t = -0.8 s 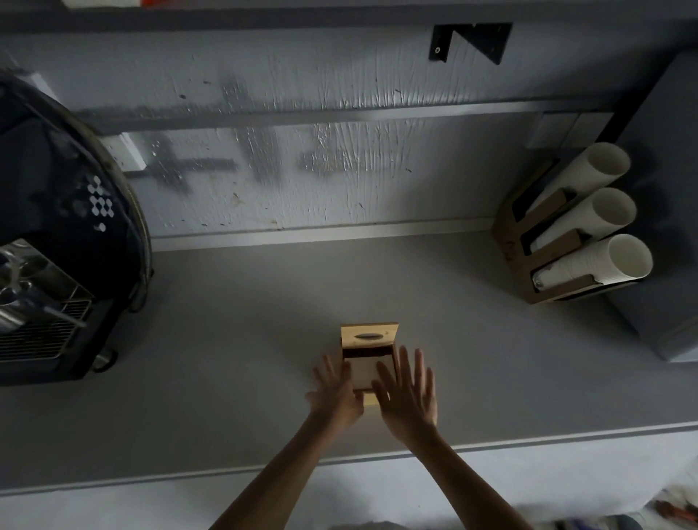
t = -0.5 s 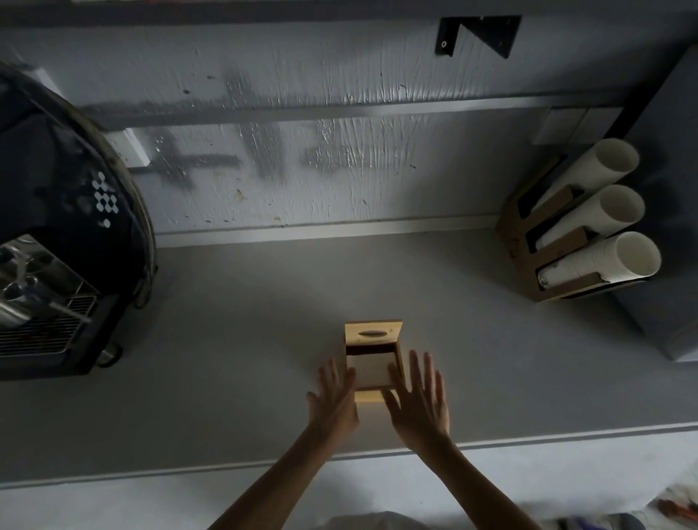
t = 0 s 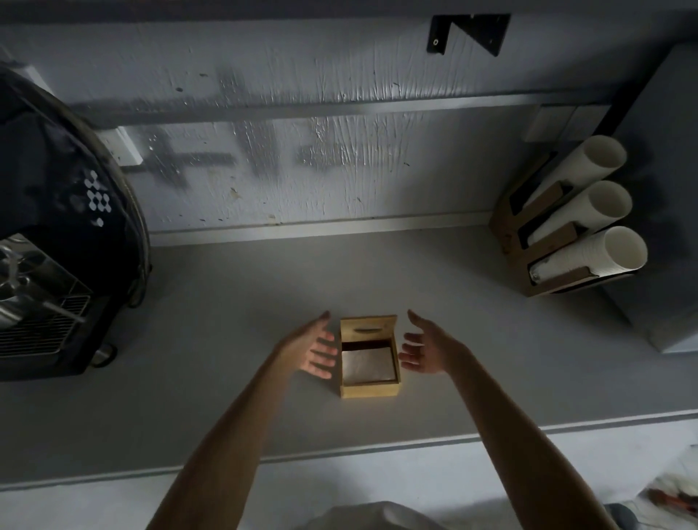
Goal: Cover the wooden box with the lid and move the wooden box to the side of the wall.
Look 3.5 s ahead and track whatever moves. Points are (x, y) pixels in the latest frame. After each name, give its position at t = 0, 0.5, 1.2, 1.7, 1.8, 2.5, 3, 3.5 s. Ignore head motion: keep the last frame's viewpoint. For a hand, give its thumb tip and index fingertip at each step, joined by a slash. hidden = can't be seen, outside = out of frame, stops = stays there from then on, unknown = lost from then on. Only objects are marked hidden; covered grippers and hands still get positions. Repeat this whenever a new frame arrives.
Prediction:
wooden tissue box with flip lid: (370, 360) (369, 364) (369, 364) (369, 362) (370, 361) (374, 353) (417, 291) (419, 236)
left hand: (332, 318)/(334, 346) (351, 355)/(345, 360) (351, 360)/(343, 356) (350, 378)/(352, 374) (350, 375)/(354, 372) (360, 371)/(367, 363) (405, 305)/(406, 302) (405, 250)/(409, 245)
right hand: (403, 315)/(403, 342) (391, 349)/(390, 351) (390, 361)/(393, 351) (389, 371)/(381, 372) (390, 366)/(383, 371) (389, 368)/(384, 363) (435, 301)/(430, 297) (433, 248)/(429, 245)

